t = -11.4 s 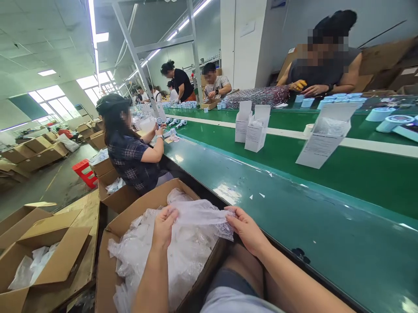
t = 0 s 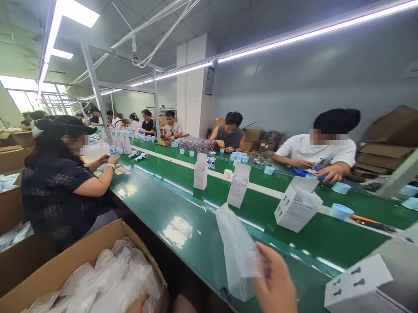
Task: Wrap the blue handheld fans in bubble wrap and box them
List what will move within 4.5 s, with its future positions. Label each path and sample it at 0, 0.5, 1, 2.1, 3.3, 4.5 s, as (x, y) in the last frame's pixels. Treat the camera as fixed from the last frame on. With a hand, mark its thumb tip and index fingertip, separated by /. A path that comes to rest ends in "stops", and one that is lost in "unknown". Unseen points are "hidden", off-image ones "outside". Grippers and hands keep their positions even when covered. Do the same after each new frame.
clear bubble wrap bag: (236, 250) (238, 255) (234, 281) (249, 300) (203, 312) (183, 311)
right hand: (254, 264)/(252, 248) (258, 273)/(245, 265) (243, 296)/(236, 241) (237, 261)/(231, 253) (197, 261)/(208, 267) (181, 265)/(187, 256)

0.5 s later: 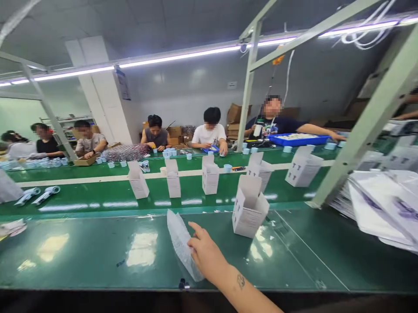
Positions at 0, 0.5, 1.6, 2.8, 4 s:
clear bubble wrap bag: (183, 245) (179, 277) (189, 286) outside outside
right hand: (198, 248)/(189, 249) (189, 283)/(174, 236) (174, 258)/(170, 253) (138, 293)/(155, 285) (128, 309)/(137, 289)

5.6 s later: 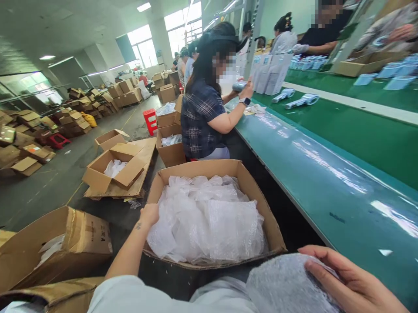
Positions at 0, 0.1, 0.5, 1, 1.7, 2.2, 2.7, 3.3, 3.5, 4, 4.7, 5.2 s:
clear bubble wrap bag: (291, 287) (290, 287) (290, 286) (289, 284) (281, 279) (264, 266) (236, 256) (241, 250) (233, 238) (246, 249) outside outside
light blue handheld fan: hidden hidden hidden hidden hidden hidden (308, 155) (308, 155) (308, 155) (308, 155) (315, 151) outside
left hand: (163, 217)/(164, 216) (177, 217)/(178, 214) (234, 204)/(239, 201) (191, 207)/(189, 200) (226, 225)/(230, 218) (246, 222)/(245, 221) (221, 192)/(224, 190) (211, 176)/(209, 177) (226, 195)/(219, 192) (242, 209)/(237, 211) (302, 162)/(295, 156) (394, 220)/(363, 223)

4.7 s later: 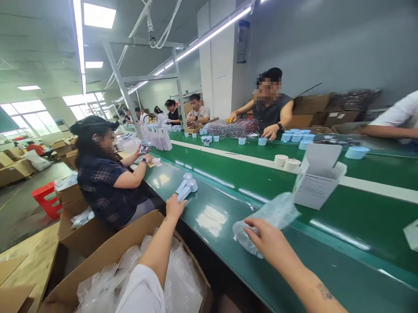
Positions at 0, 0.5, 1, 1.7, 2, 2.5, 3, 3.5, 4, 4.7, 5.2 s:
clear bubble wrap bag: (268, 222) (273, 211) (286, 213) (201, 214) (185, 212) (216, 186) (276, 228) (375, 221) outside outside (319, 289)
light blue handheld fan: (186, 190) (227, 219) (241, 240) (242, 227) (220, 228) (225, 225) (244, 229) (275, 248) (326, 283) outside (311, 289)
left hand: (185, 200)/(181, 197) (212, 231)/(211, 238) (239, 253)/(234, 248) (236, 236)/(229, 244) (216, 228)/(214, 231) (210, 233)/(210, 240) (239, 253)/(233, 249) (267, 254)/(257, 247) outside/(321, 297) (290, 303)/(286, 309) (278, 224)/(262, 224)
right hand: (246, 225)/(242, 222) (254, 205)/(251, 208) (249, 225)/(241, 224) (253, 203)/(249, 189) (188, 227)/(186, 218) (233, 172)/(237, 187) (273, 207)/(264, 205) (280, 237)/(268, 232) (320, 267)/(325, 248) outside/(308, 296) (329, 244)/(366, 273)

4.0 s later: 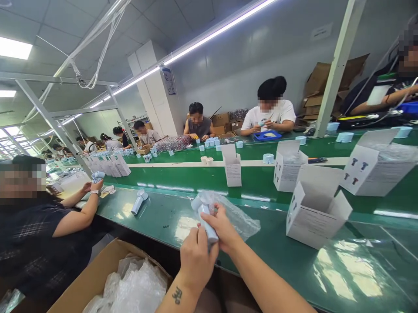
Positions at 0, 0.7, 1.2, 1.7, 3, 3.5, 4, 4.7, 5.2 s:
clear bubble wrap bag: (229, 215) (199, 239) (191, 220) (208, 230) (347, 198) (342, 226) (327, 226) (231, 159) (213, 163)
light blue handheld fan: (207, 221) (215, 255) (193, 224) (208, 241) (338, 204) hidden hidden hidden hidden
small white product box: (315, 216) (315, 216) (315, 216) (315, 216) (323, 236) (329, 245) (315, 240) (231, 170) (213, 170)
left hand: (215, 242)/(208, 230) (190, 239)/(192, 245) (176, 198)/(175, 204) (203, 208)/(191, 182) (307, 180)/(317, 188) (316, 211)/(349, 208) (316, 220)/(305, 219) (178, 233)/(179, 242) (140, 226)/(141, 231)
right hand: (201, 213)/(211, 205) (210, 245)/(205, 235) (198, 199)/(209, 205) (195, 201)/(196, 198) (324, 236)/(314, 205) (333, 237)/(314, 203) (320, 234)/(318, 206) (228, 174)/(235, 152) (211, 172)/(218, 155)

